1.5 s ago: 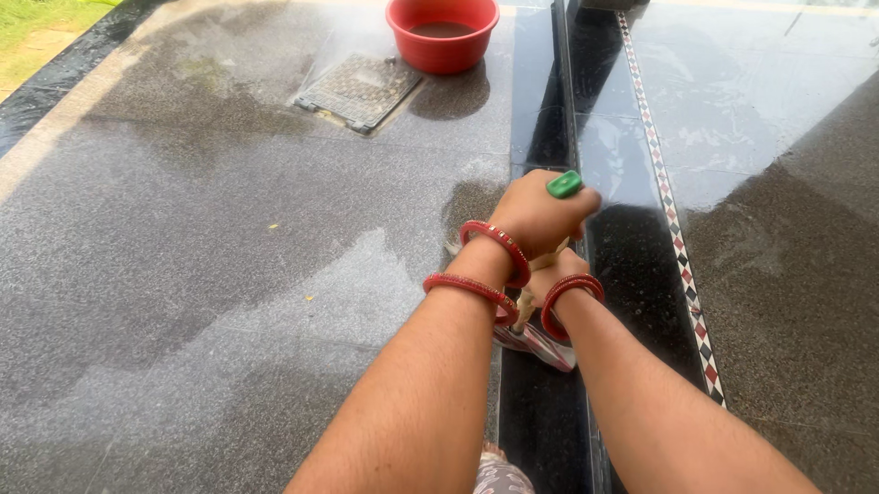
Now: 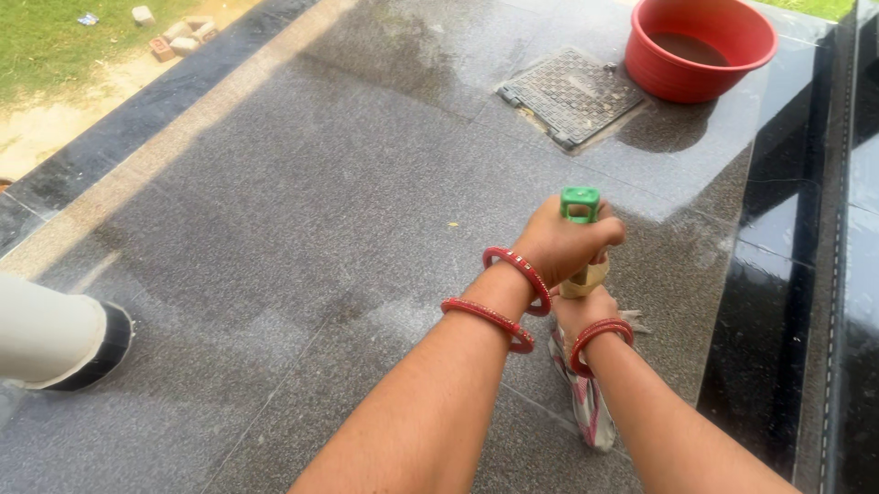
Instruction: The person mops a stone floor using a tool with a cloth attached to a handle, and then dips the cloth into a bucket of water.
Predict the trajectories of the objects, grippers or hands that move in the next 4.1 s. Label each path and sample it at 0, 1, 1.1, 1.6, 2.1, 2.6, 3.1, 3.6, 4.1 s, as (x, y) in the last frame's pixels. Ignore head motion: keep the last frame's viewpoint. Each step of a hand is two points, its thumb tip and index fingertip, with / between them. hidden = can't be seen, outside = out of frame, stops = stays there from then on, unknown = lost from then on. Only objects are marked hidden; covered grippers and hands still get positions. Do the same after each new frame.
green-handled mop with striped cloth: (582, 291) (396, 219) (419, 208) (564, 194) (552, 199) (393, 193) (297, 279) (317, 270) (393, 152)
left hand: (618, 232)/(608, 242) (344, 71)/(348, 92) (377, 51)/(381, 74) (582, 72)/(579, 86) (571, 118)/(564, 127) (379, 133)/(379, 147) (242, 217)/(244, 235) (223, 183)/(221, 200) (338, 42)/(340, 56)
right hand: (552, 297)/(561, 291) (384, 213)/(382, 206) (403, 199)/(401, 191) (544, 191)/(546, 182) (533, 195)/(546, 183) (396, 223)/(398, 209) (305, 294)/(316, 284) (320, 267)/(327, 255) (395, 167)/(393, 156)

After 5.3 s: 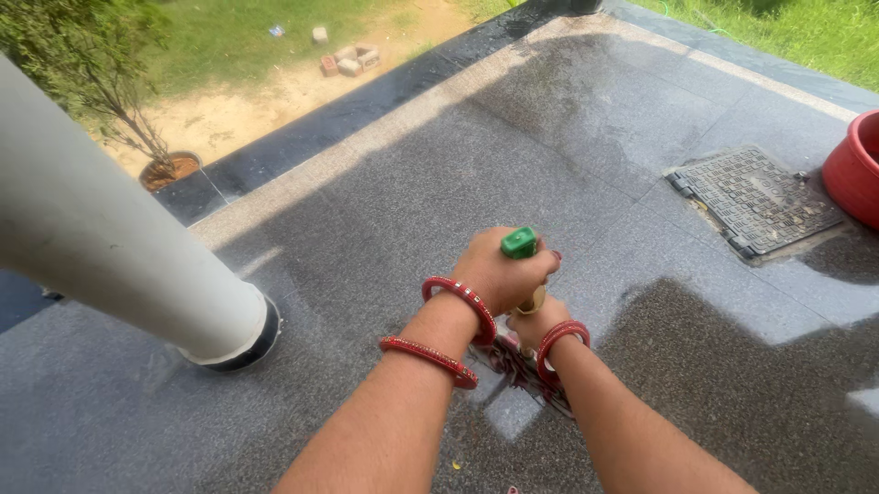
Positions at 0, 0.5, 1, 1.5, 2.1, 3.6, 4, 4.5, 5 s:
green-handled mop with striped cloth: (526, 316) (356, 352) (346, 324) (353, 247) (299, 291) (361, 424) (409, 406) (439, 469) outside
left hand: (552, 261)/(544, 276) (333, 301)/(334, 317) (307, 331)/(308, 325) (314, 242)/(310, 243) (231, 284)/(232, 289) outside/(353, 481) (434, 491)/(422, 479) outside outside
right hand: (512, 322)/(519, 311) (361, 356)/(365, 344) (356, 314)/(350, 316) (361, 248)/(363, 253) (323, 294)/(316, 300) (388, 410)/(385, 397) (431, 394)/(428, 387) (484, 455)/(484, 450) outside

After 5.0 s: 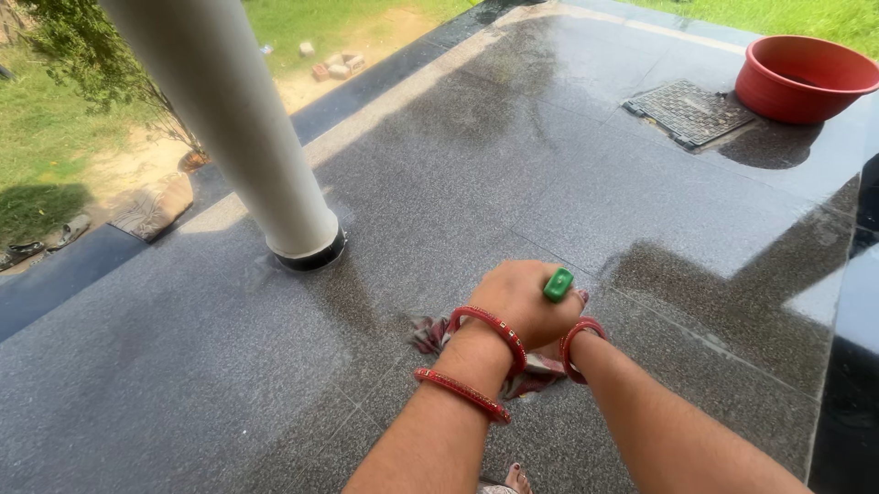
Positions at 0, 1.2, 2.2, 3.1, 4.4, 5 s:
green-handled mop with striped cloth: (533, 336) (610, 256) (661, 362) (731, 306) (787, 405) (811, 434)
left hand: (576, 294)/(560, 305) (700, 208)/(684, 211) (772, 328)/(736, 330) (862, 370)/(817, 362) outside outside
right hand: (540, 358)/(539, 340) (609, 268)/(608, 277) (636, 372)/(635, 351) (712, 331)/(709, 333) (771, 421)/(776, 431) (768, 447)/(754, 439)

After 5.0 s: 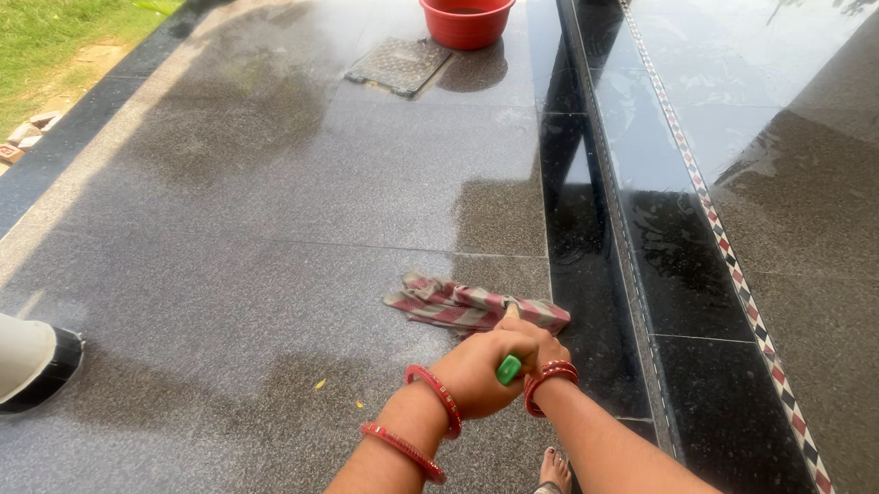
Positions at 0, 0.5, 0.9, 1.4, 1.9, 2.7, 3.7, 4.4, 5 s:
green-handled mop with striped cloth: (510, 321) (565, 244) (611, 185) (615, 221) (639, 326) (594, 360) (636, 324) outside outside
left hand: (529, 379)/(525, 372) (603, 298)/(610, 289) (660, 228)/(670, 222) (676, 262)/(690, 265) (711, 401)/(728, 400) (628, 397)/(606, 382) (689, 389)/(701, 384) outside outside
right hand: (510, 342)/(502, 340) (550, 281)/(552, 280) (599, 219)/(598, 220) (592, 277)/(593, 278) (606, 350)/(609, 352) (585, 353)/(598, 357) (602, 319)/(582, 319) outside (592, 473)/(600, 474)

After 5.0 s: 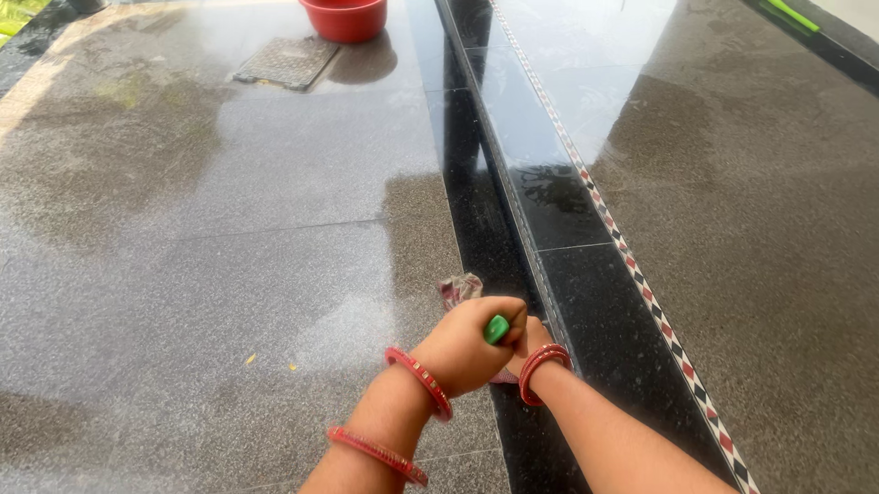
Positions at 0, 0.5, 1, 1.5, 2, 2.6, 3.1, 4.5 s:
green-handled mop with striped cloth: (497, 336) (534, 311) (595, 366) outside (433, 425) (367, 278) (361, 302) (260, 349)
left hand: (510, 346)/(502, 340) (614, 360)/(622, 358) (683, 392)/(690, 380) outside (440, 483)/(432, 485) (398, 282)/(387, 295) (370, 320)/(363, 330) (207, 296)/(213, 301)
right hand: (495, 337)/(503, 340) (537, 328)/(532, 337) (588, 364)/(592, 366) (488, 457)/(508, 436) (428, 405)/(435, 408) (371, 291)/(371, 300) (361, 309)/(366, 321) (288, 319)/(298, 317)

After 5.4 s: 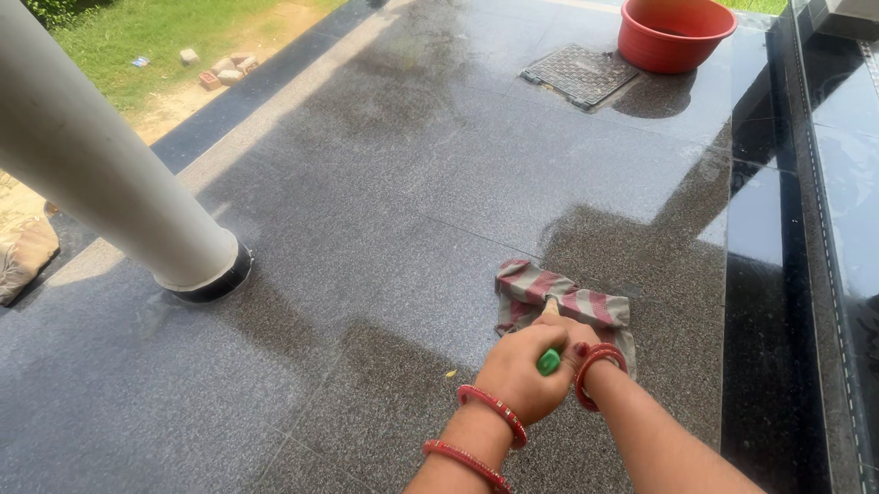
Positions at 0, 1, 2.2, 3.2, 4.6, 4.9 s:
green-handled mop with striped cloth: (551, 318) outside outside outside outside outside
left hand: (584, 351)/(563, 356) outside outside outside outside outside
right hand: (537, 336)/(531, 339) outside outside outside outside outside

